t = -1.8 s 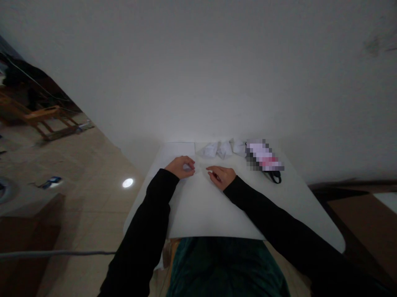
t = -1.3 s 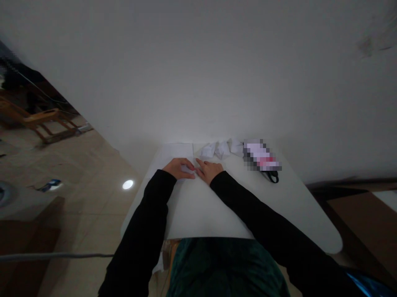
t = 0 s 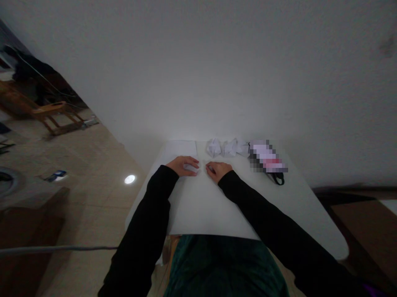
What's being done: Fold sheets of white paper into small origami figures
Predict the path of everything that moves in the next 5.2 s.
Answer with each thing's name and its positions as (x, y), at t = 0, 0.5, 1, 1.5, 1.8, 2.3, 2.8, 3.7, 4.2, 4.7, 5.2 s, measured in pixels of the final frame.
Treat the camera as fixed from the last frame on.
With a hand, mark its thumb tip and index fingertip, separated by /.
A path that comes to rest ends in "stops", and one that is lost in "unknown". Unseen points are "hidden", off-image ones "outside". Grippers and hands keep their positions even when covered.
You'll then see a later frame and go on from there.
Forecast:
white paper sheet: (180, 153) (180, 153) (180, 153) (179, 156) (180, 155) (180, 155) (170, 134) (229, 150) (215, 168) (218, 166) (221, 175)
left hand: (195, 176)/(198, 168) (197, 177)/(199, 167) (196, 178)/(199, 167) (196, 173)/(197, 165) (195, 175)/(199, 162) (194, 171)/(198, 162) (157, 145)/(155, 140) (183, 144)/(194, 148) (206, 162)/(201, 170) (204, 160)/(202, 168) (202, 163)/(207, 161)
right hand: (207, 168)/(207, 167) (204, 173)/(201, 171) (206, 175)/(202, 174) (204, 177)/(200, 176) (205, 176)/(199, 176) (206, 176)/(194, 171) (204, 166)/(203, 156) (239, 151)/(240, 150) (222, 167)/(223, 167) (230, 161)/(229, 165) (233, 164)/(230, 161)

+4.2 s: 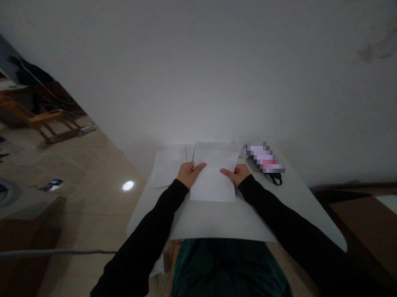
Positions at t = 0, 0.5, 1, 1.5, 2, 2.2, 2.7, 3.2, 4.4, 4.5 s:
white paper sheet: (214, 171) (217, 168) (221, 177) (214, 182) (213, 196) (215, 179) (213, 175) (215, 181) (222, 192) (222, 192)
left hand: (205, 165)/(200, 173) (203, 163)/(201, 171) (201, 166)/(206, 164) (206, 168)/(206, 166) (215, 179)/(209, 185) (210, 163)/(205, 173) (209, 162)/(206, 151) (214, 166)/(208, 166) (219, 172)/(211, 172) (219, 171)/(210, 172)
right hand: (221, 170)/(223, 169) (228, 164)/(227, 167) (232, 166)/(229, 163) (232, 173)/(229, 177) (224, 180)/(225, 185) (235, 157)/(225, 159) (220, 171)/(224, 175) (220, 176)/(223, 179) (221, 170)/(224, 171) (221, 169)/(224, 170)

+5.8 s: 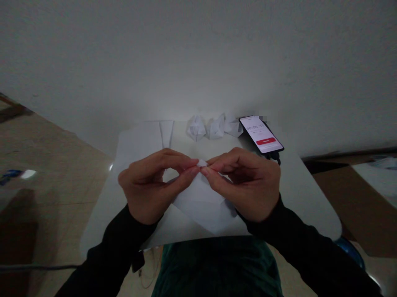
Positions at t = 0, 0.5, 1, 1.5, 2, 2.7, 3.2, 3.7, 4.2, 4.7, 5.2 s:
white paper sheet: (203, 200) (205, 200) (205, 201) (206, 200) (201, 191) (202, 176) (200, 169) (203, 164) (204, 157) stops
left hand: (197, 168)/(199, 165) (196, 169)/(199, 165) (196, 168)/(198, 165) (196, 169)/(199, 165) (195, 163)/(197, 161) (193, 157)/(179, 130) (183, 147)/(174, 153) (191, 153)/(189, 147) (197, 156)/(197, 157) (197, 156)/(198, 163) (191, 152)/(193, 154)
right hand: (204, 175)/(210, 174) (202, 175)/(210, 175) (202, 174)/(210, 175) (202, 172)/(212, 176) (202, 171)/(209, 169) (209, 151)/(210, 157) (213, 147)/(215, 155) (217, 145)/(217, 151) (220, 141)/(221, 152) (222, 139)/(222, 144) (219, 143)/(217, 146)

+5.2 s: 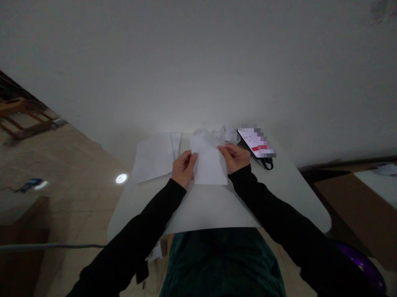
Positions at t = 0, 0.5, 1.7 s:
white paper sheet: (209, 159) (204, 166) (210, 160)
left hand: (197, 155)/(199, 157) (191, 150)/(189, 152) (202, 157)/(201, 167)

